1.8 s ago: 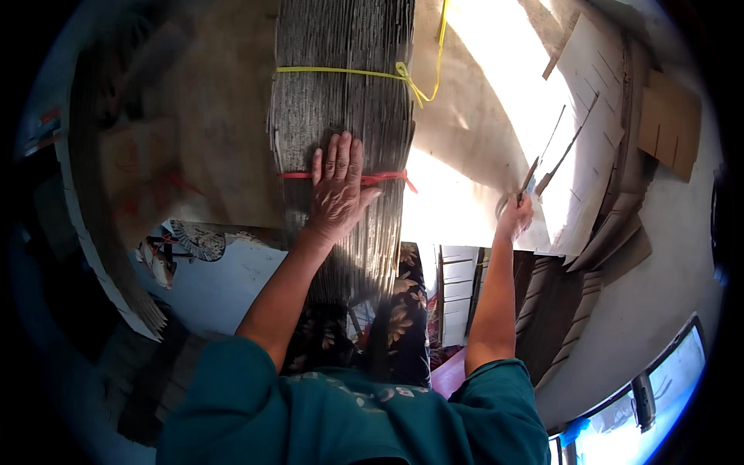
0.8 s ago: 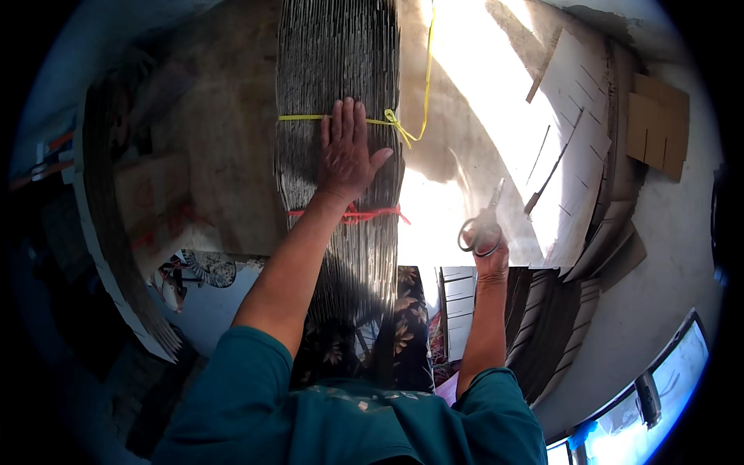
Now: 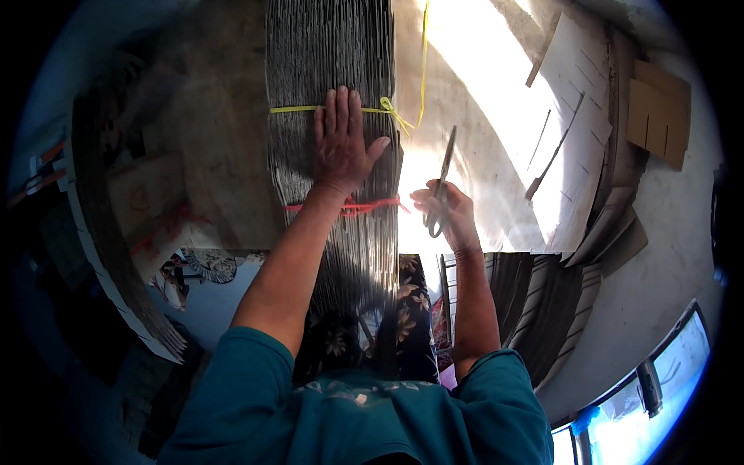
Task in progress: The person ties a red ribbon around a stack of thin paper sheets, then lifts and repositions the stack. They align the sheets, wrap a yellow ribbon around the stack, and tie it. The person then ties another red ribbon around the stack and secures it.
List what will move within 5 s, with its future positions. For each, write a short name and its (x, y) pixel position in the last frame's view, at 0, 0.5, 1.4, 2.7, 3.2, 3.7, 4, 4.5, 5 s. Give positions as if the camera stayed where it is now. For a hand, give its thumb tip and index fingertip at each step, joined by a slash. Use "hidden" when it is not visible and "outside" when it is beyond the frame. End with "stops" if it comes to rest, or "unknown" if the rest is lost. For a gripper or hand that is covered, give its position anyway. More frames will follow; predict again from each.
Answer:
tied bundle of cardboard sheets: (334, 153) (334, 153) (332, 152) (180, 352) (230, 413) (248, 418) (246, 408) (248, 398) (251, 388)
metal scissors: (442, 188) (417, 167) (435, 154) outside hidden hidden hidden hidden hidden
left hand: (387, 138)/(353, 94) (386, 139)/(352, 94) (383, 143)/(343, 91) (205, 442)/(157, 432) (233, 449)/(219, 452) (246, 431)/(245, 435) (244, 423)/(246, 426) (252, 407)/(257, 409) (256, 395)/(260, 396)
right hand: (432, 195)/(430, 186) (410, 172)/(407, 176) (453, 162)/(462, 150) (251, 285)/(252, 278) (234, 378)/(239, 374) (239, 408)/(243, 404) (233, 392)/(238, 391) (232, 391)/(240, 393) (238, 380)/(246, 380)

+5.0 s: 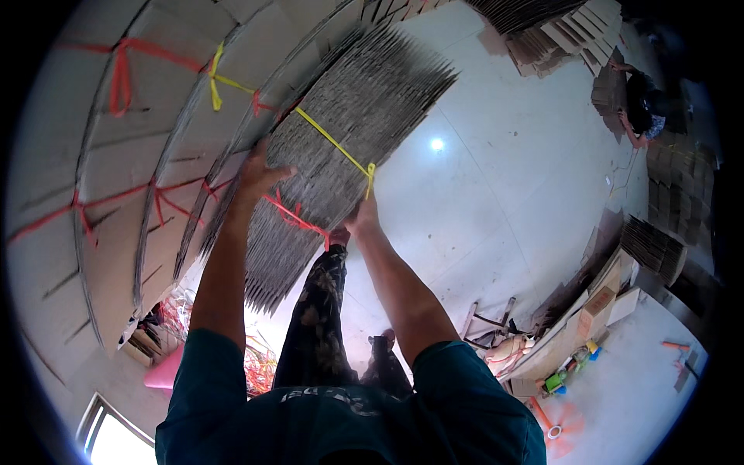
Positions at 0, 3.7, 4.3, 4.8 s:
left hand: (293, 172)/(270, 136) outside (299, 428)/(294, 425) (285, 413)/(293, 404)
right hand: (372, 172)/(347, 167) (227, 391)/(227, 390) (210, 389)/(210, 385) (222, 386)/(223, 382)

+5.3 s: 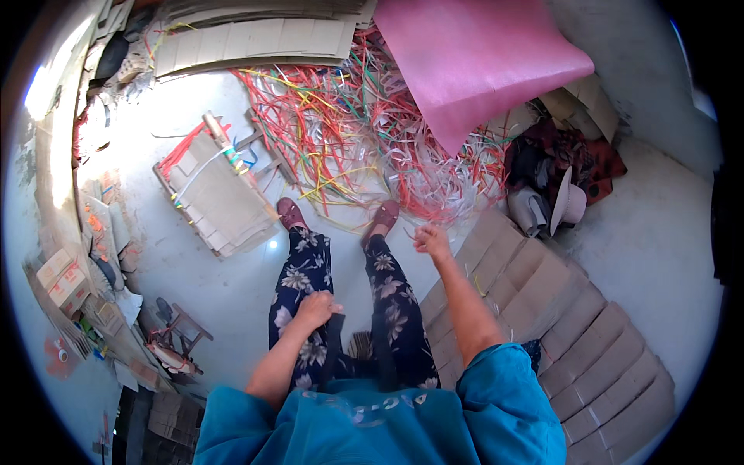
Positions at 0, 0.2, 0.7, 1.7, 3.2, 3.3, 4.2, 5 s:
thin red plastic ribbon: hidden hidden hidden (358, 260) (266, 296) (265, 296) (270, 289) (269, 311)
knotted red plastic ribbon: hidden hidden hidden hidden hidden hidden (603, 255) (526, 243)
left hand: (338, 306)/(329, 305) (354, 282)/(349, 276) (354, 240)/(351, 230) (321, 227)/(329, 224) (275, 311)/(275, 311) (274, 310)/(274, 311) (277, 308)/(280, 311) (263, 322)/(268, 326)
right hand: (418, 230)/(416, 230) (442, 201)/(444, 196) (441, 172)/(444, 162) (414, 262)/(413, 256) (418, 168)/(416, 164) (420, 169)/(418, 164) (638, 294)/(638, 282) (518, 281)/(519, 275)

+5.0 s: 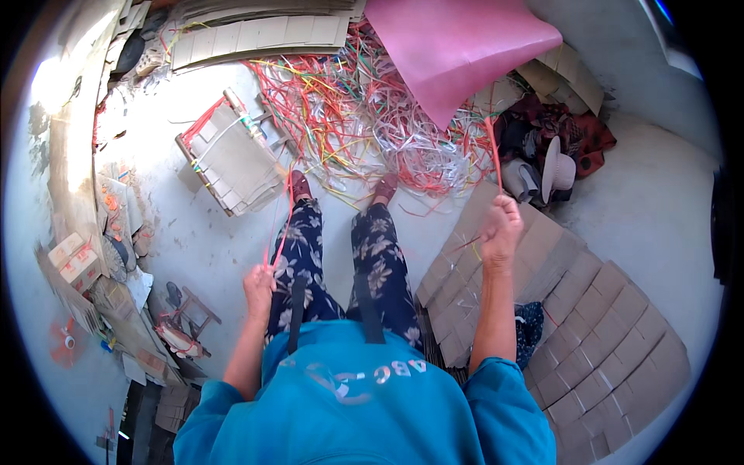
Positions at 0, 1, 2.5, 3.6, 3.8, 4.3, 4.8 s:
thin red plastic ribbon: (274, 258) (284, 252) (169, 250) (370, 403) (346, 410) (169, 390) (115, 424)
knotted red plastic ribbon: (496, 169) (416, 171) (612, 277) (637, 307) (570, 328) (191, 412) (107, 412)
left hand: (269, 268)/(273, 273) (288, 265)/(289, 267) (175, 264)/(187, 253) (498, 416)/(507, 335) (486, 428)/(466, 349) (207, 426)/(188, 382) (116, 428)/(112, 423)
right hand: (495, 203)/(495, 199) (425, 173)/(421, 174) (680, 344)/(682, 280) (685, 312)/(701, 289) (638, 328)/(653, 307) (260, 441)/(235, 430) (108, 409)/(102, 395)

